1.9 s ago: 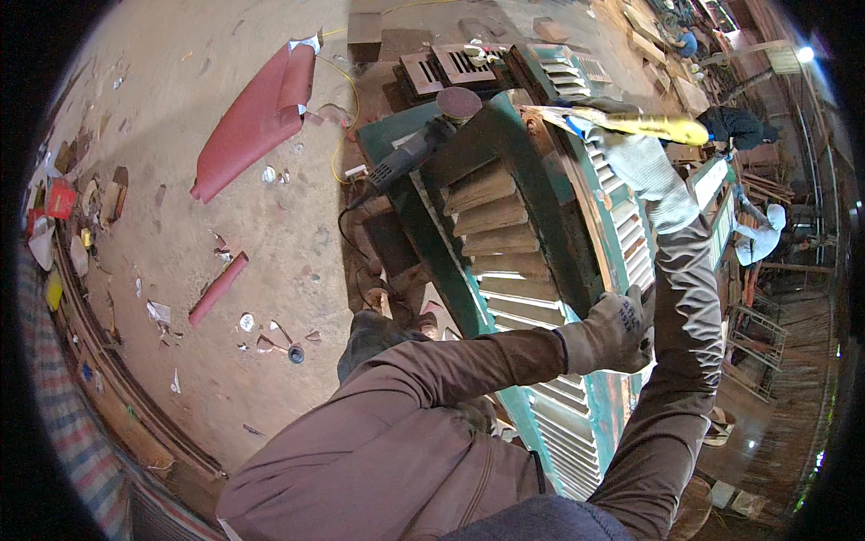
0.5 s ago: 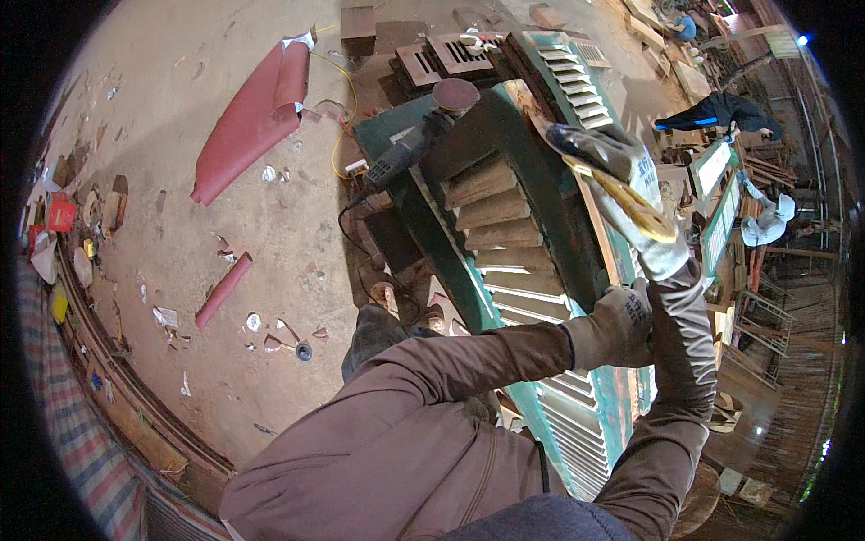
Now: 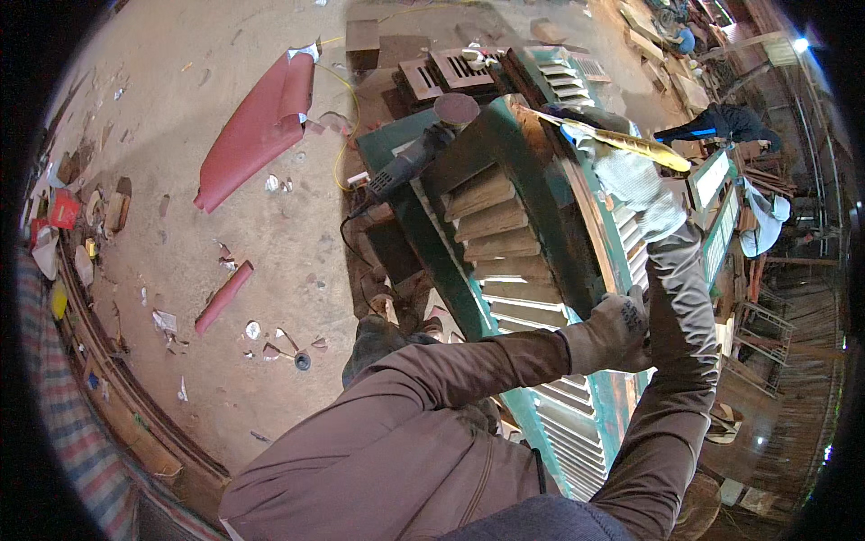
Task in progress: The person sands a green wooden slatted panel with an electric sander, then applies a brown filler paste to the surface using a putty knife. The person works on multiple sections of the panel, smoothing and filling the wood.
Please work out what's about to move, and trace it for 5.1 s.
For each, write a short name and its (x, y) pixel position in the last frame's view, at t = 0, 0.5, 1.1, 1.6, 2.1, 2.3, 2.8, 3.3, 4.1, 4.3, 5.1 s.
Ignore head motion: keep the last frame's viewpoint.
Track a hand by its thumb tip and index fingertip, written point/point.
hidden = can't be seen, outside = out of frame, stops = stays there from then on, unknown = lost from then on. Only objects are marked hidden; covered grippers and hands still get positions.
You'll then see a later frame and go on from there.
yellow-handled putty knife: (615, 138) (635, 171) (581, 228) (620, 154) (620, 130) (620, 146) (699, 513) (587, 493) (601, 494) (600, 490) (603, 487)
left hand: (653, 357)/(648, 302) (652, 344)/(648, 295) (655, 353)/(646, 322) (651, 344)/(652, 293) (656, 352)/(640, 308) (640, 348)/(629, 304) (629, 336)/(653, 282) (639, 333)/(656, 267) (633, 336)/(652, 265) (636, 337)/(657, 268) (632, 334)/(648, 266)
right hand: (588, 150)/(584, 127) (605, 176)/(593, 146) (574, 197)/(569, 167) (591, 161)/(573, 137) (601, 157)/(600, 140) (583, 163)/(587, 147) (694, 504)/(698, 496) (602, 468)/(619, 460) (606, 468)/(622, 457) (601, 466)/(613, 455) (601, 455)/(617, 446)

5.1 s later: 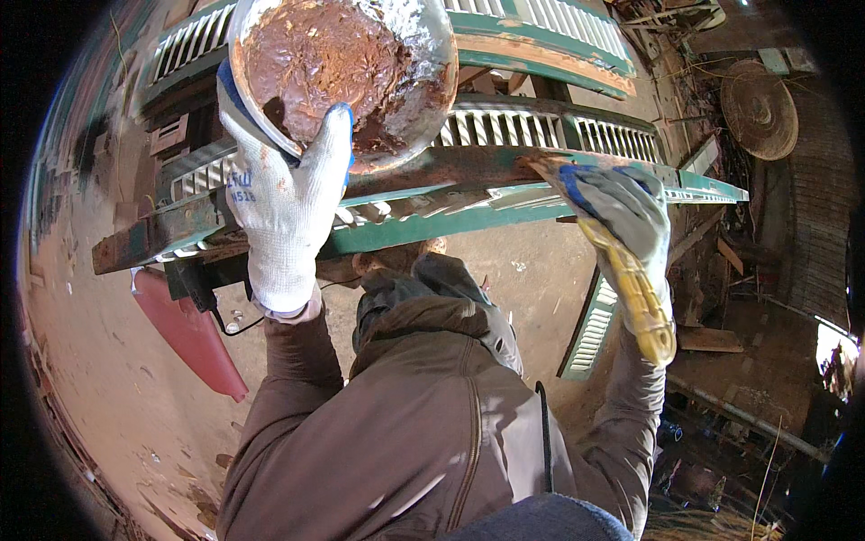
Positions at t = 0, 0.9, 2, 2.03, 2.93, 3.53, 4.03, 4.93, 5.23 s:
yellow-handled putty knife: (615, 257) (537, 268) (697, 193) (694, 193) (711, 238) (708, 255) (731, 237) (726, 239) (717, 226)
metal bowl of brown filler paste: (342, 70) (344, 54) outside outside (680, 117) (665, 119) (670, 123) stops
left hand: (346, 113)/(240, 78) (339, 116)/(239, 81) (294, 15)/outside outside (659, 150)/(670, 130) (643, 168)/(659, 140) (647, 170)/(678, 156) (655, 172)/(688, 159) (657, 177)/(684, 156)
right hand: (568, 219)/(571, 190) (514, 228)/(517, 189) (695, 164)/(710, 154) (695, 166)/(709, 154) (712, 215)/(724, 204) (705, 234)/(712, 218) (722, 214)/(720, 200) (715, 220)/(713, 200) (715, 206)/(719, 192)

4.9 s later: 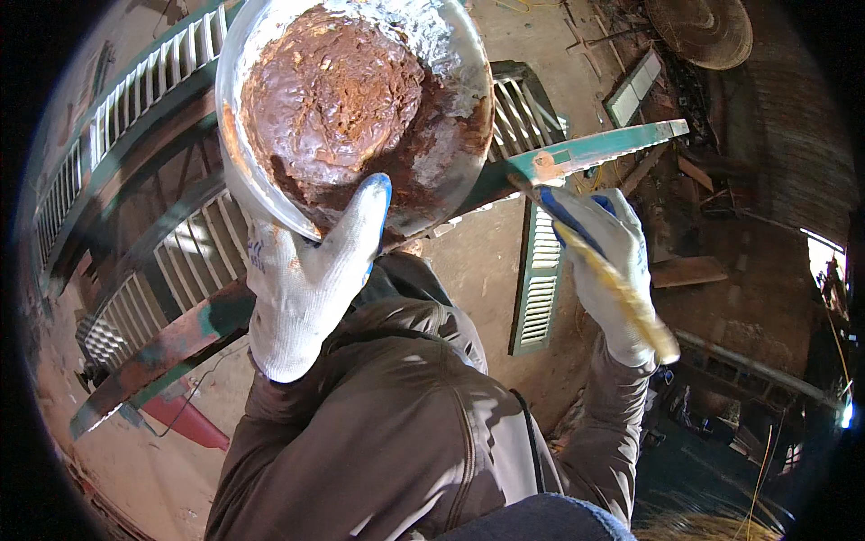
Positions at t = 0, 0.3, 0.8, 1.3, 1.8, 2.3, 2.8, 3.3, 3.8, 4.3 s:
yellow-handled putty knife: (597, 268) (593, 229) (611, 266) (657, 250) (539, 74) (477, 187) (510, 129) (539, 131) (662, 228) (593, 249)
metal bowl of brown filler paste: (354, 111) (360, 106) (359, 123) (373, 106) (382, 86) (396, 83) (401, 84) (397, 85) (368, 95) (356, 101)
left hand: (349, 222)/(381, 179) (364, 225)/(376, 175) (348, 231)/(371, 187) (389, 210)/(350, 144) (377, 213)/(266, 130) (369, 206)/(244, 108) (371, 205)/(243, 112) (373, 197)/(229, 110) (362, 199)/(287, 150) (354, 196)/(293, 158)
right hand: (573, 231)/(559, 192) (586, 189)/(590, 161) (600, 221)/(602, 192) (604, 215)/(605, 184) (453, 100)/(422, 54) (420, 156)/(396, 118) (458, 119)/(425, 63) (462, 128)/(450, 79) (632, 188)/(634, 159) (579, 217)/(573, 184)

